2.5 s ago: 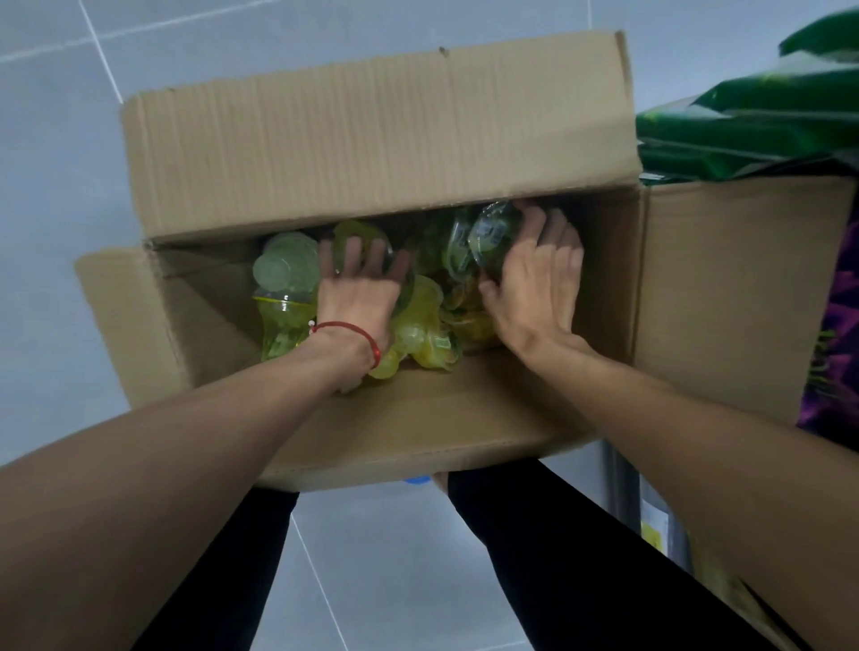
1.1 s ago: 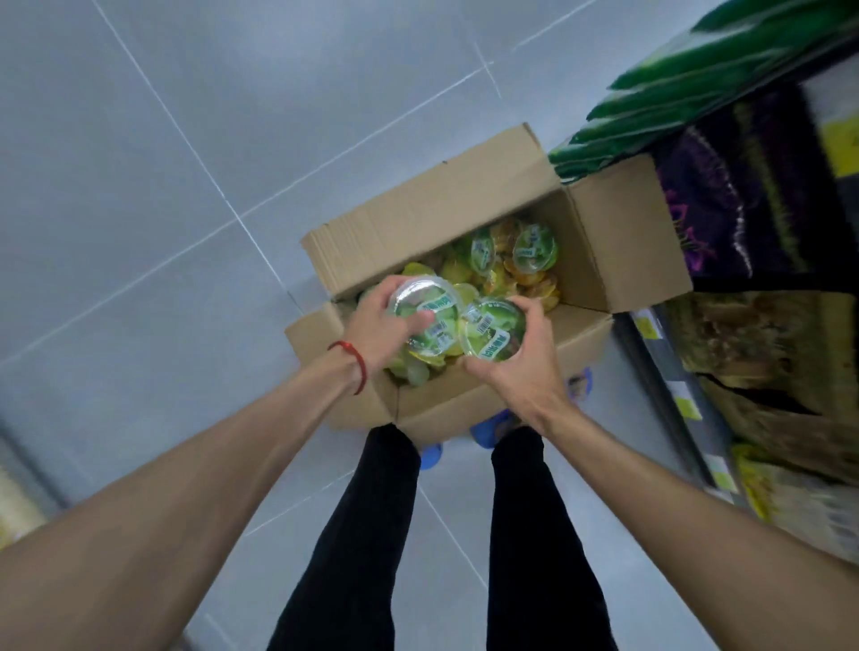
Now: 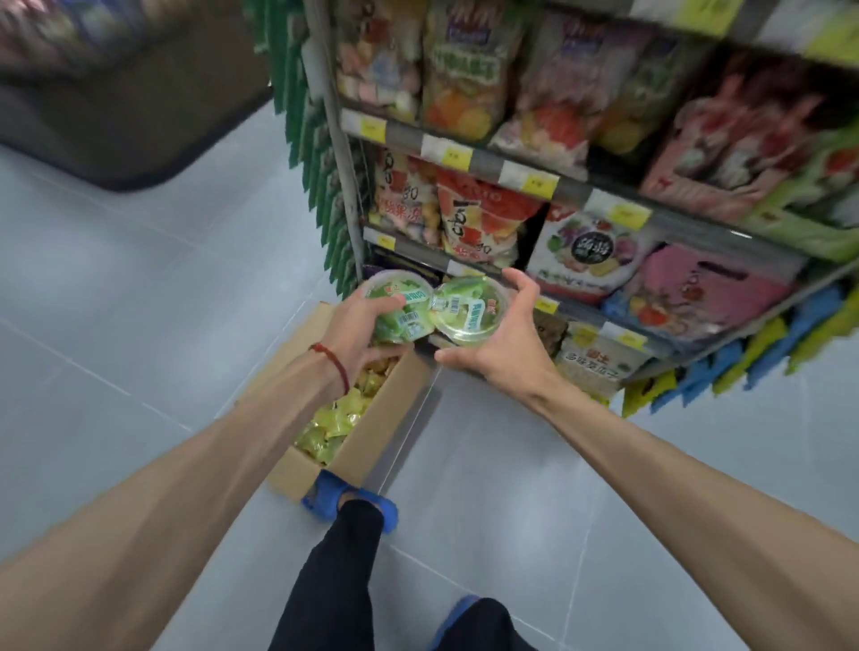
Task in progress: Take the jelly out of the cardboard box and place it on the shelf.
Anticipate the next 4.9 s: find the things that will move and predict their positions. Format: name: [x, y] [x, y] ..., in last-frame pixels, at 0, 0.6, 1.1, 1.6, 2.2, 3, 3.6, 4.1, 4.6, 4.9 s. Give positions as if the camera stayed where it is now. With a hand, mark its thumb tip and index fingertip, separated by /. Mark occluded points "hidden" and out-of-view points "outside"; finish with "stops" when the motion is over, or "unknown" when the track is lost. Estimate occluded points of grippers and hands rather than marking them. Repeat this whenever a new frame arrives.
green jelly cup: [400, 307] [604, 71] outside outside outside outside outside outside hidden hidden
green jelly cup: [468, 309] [754, 83] outside outside outside outside outside outside hidden hidden
left hand: [408, 303]/[408, 284] [632, 168]/[641, 62] outside outside outside outside outside outside [377, 92]/[381, 76] [303, 225]/[306, 210]
right hand: [432, 356]/[497, 275] [695, 151]/outside outside outside outside outside outside outside [427, 90]/[409, 84] [362, 190]/[348, 190]

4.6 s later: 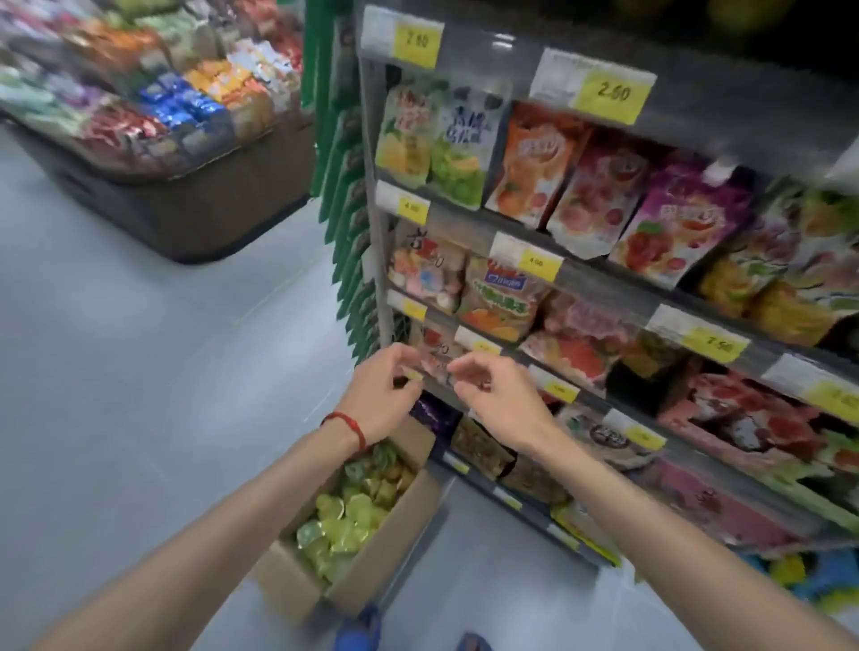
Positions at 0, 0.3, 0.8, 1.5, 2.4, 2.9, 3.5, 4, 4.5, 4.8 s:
green jelly cup: [356, 471] [356, 471] [356, 471] [356, 471] [354, 479] [336, 493] [350, 508] [425, 530] [525, 543] [553, 455]
green jelly cup: [384, 456] [384, 456] [384, 456] [384, 456] [378, 467] [367, 472] [395, 514] [484, 554] [621, 570] [668, 526]
left hand: [417, 379]/[422, 357] [340, 461]/[344, 444] [313, 461]/[309, 456] [353, 495]/[346, 496] [349, 479]/[346, 488] [329, 492]/[324, 503] [347, 506]/[350, 503] [423, 557]/[419, 515] [546, 606]/[550, 571] [600, 521]/[584, 462]
right hand: [459, 381]/[445, 370] [394, 429]/[382, 424] [356, 442]/[352, 436] [378, 473]/[385, 457] [371, 468]/[384, 473] [364, 475]/[368, 479] [386, 526]/[391, 511] [478, 567]/[485, 551] [633, 610]/[620, 570] [694, 546]/[659, 511]

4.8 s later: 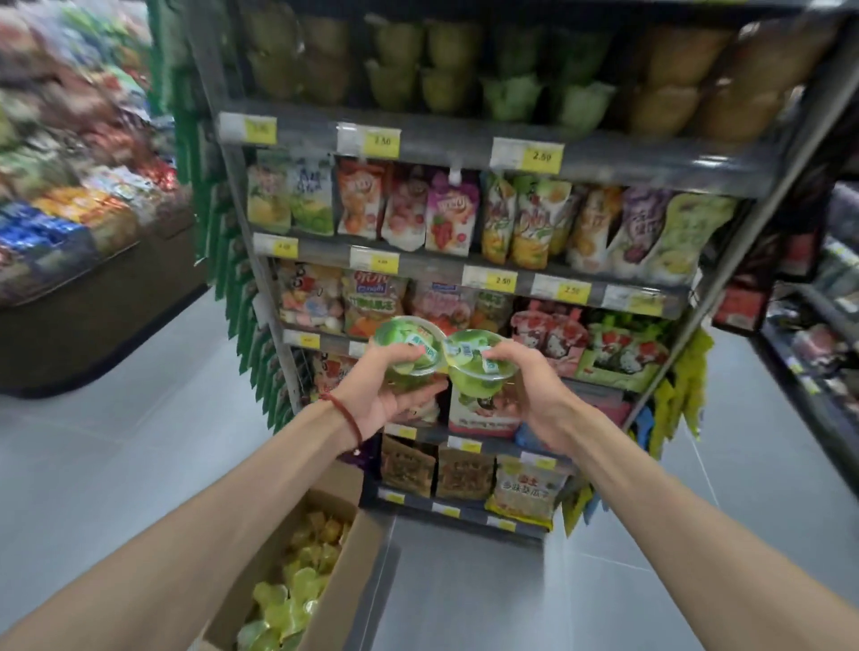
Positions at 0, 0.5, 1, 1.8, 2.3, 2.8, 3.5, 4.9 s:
green jelly cup: [408, 349] [361, 231] [375, 175] [473, 30] [513, 34] [512, 39] [521, 43] [511, 44]
green jelly cup: [479, 361] [429, 252] [441, 182] [576, 35] [597, 41] [597, 42] [595, 44] [588, 41]
left hand: [429, 354]/[424, 342] [388, 251]/[385, 242] [405, 190]/[405, 179] [506, 40]/[458, 40] [552, 6]/[494, 49] [548, 30]/[508, 55] [539, 49]/[511, 46] [539, 55]/[495, 61]
right hand: [482, 352]/[472, 354] [443, 234]/[434, 255] [403, 207]/[448, 186] [548, 50]/[590, 39] [590, 42]/[627, 58] [593, 51]/[610, 68] [585, 35]/[609, 78] [556, 75]/[617, 79]

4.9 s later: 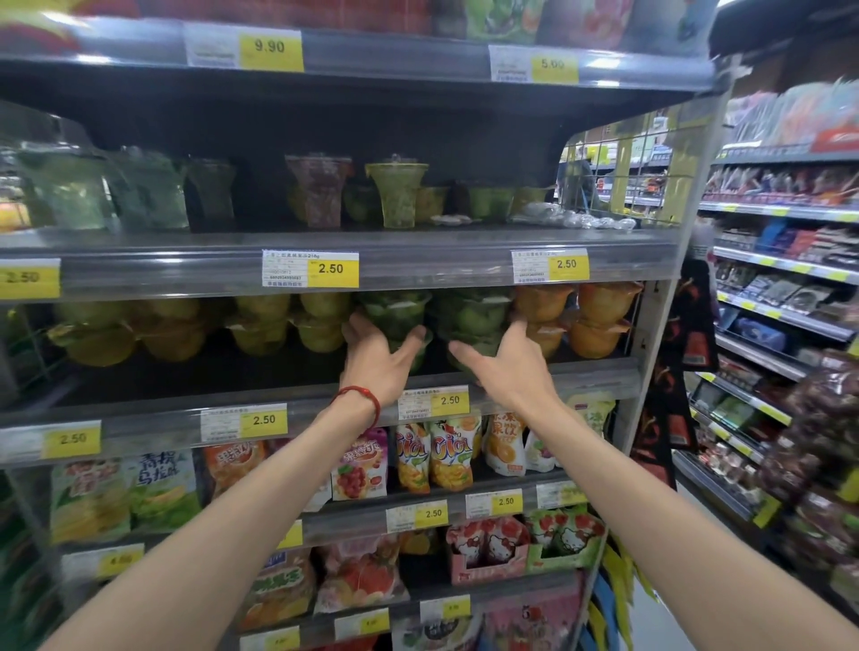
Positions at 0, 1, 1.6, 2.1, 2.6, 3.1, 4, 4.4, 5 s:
left hand: [428, 325]/[378, 318] [238, 629]/[226, 602] outside outside outside outside outside outside outside
right hand: [449, 342]/[498, 327] [279, 588]/[273, 583] outside outside outside outside outside outside outside

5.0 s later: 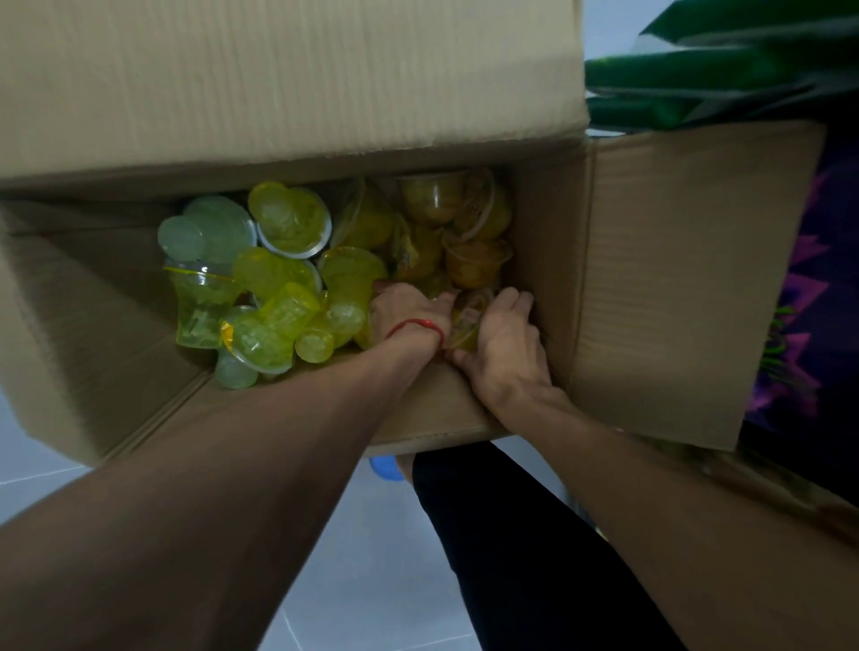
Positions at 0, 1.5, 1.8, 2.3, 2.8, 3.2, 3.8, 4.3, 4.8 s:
yellow jelly cup: [429, 286] [285, 410] outside hidden hidden hidden hidden hidden hidden
orange jelly cup: [470, 319] [413, 541] outside hidden hidden hidden hidden hidden hidden
left hand: [455, 288]/[390, 296] [278, 498]/[285, 320] unknown
right hand: [455, 350]/[494, 304] [279, 579]/[417, 428] unknown

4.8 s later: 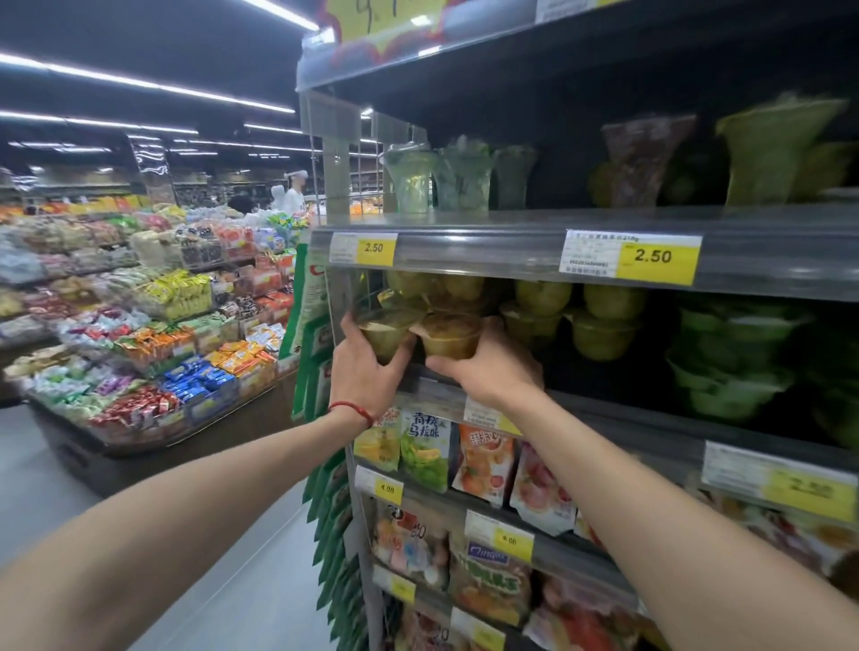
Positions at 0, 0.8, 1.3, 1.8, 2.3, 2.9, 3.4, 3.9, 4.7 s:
left hand: [412, 333]/[353, 301] [408, 339]/[336, 309] [349, 438]/[332, 412] outside outside outside outside outside outside
right hand: [421, 354]/[468, 325] [432, 351]/[490, 320] [404, 436]/[419, 384] outside outside outside outside outside outside

